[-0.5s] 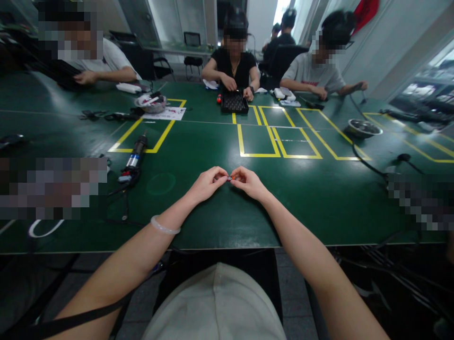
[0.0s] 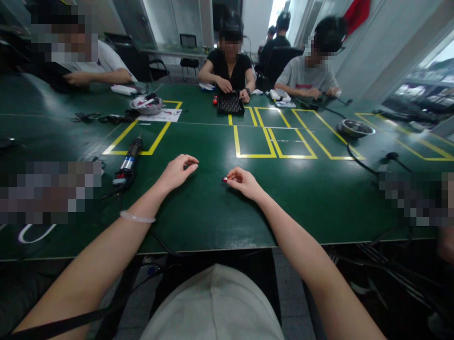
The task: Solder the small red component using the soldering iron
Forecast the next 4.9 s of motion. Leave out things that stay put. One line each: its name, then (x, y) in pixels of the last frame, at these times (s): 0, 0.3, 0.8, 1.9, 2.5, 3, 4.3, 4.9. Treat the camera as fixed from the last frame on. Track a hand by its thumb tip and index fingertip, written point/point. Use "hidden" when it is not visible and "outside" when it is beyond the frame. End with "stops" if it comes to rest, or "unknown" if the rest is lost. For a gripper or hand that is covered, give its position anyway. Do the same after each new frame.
black corded soldering iron with blue label: (130, 160) (130, 160) (131, 158) (221, 164) (218, 163) (218, 163) (217, 163) (181, 158)
left hand: (195, 166)/(196, 163) (143, 169)/(130, 155) (140, 162)/(126, 165) (225, 162)/(215, 167) (221, 163)/(221, 156) (222, 164)/(227, 162) (225, 181)/(224, 178) (189, 176)/(189, 173)
right hand: (227, 182)/(228, 179) (226, 183)/(228, 179) (226, 183)/(228, 179) (231, 184)/(230, 180) (227, 183)/(227, 180) (225, 183)/(225, 180) (235, 180)/(232, 178) (236, 179)/(232, 178)

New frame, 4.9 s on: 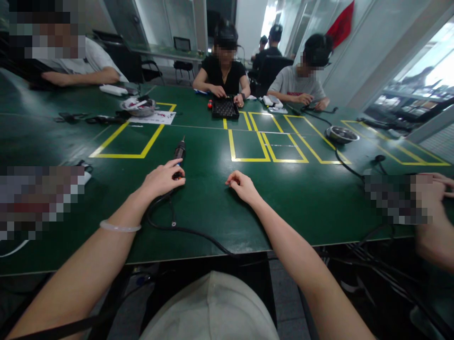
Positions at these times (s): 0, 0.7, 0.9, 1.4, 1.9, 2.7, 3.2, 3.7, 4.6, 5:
black corded soldering iron with blue label: (177, 162) (140, 161) stops
left hand: (184, 181)/(184, 178) (147, 175)/(138, 166) (147, 176)/(139, 170) (146, 163)/(143, 160) (225, 179)/(224, 176) (224, 187)/(227, 186) (222, 187)/(224, 179) (221, 186)/(223, 183) (208, 176)/(209, 173) (149, 172)/(131, 168)
right hand: (232, 183)/(228, 182) (231, 184)/(227, 184) (231, 184)/(227, 184) (231, 183)/(226, 184) (229, 177)/(228, 180) (221, 187)/(224, 185) (224, 184)/(226, 180) stops

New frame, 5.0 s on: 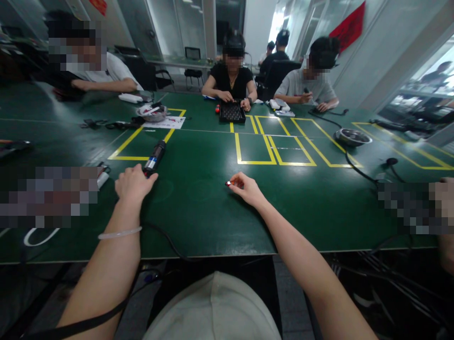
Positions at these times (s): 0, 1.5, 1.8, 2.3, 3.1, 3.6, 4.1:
black corded soldering iron with blue label: (152, 162) (219, 168) (227, 169) stops
left hand: (159, 173)/(144, 169) (217, 188)/(208, 180) (227, 189)/(219, 180) (226, 194)/(224, 176) (223, 194)/(223, 176) stops

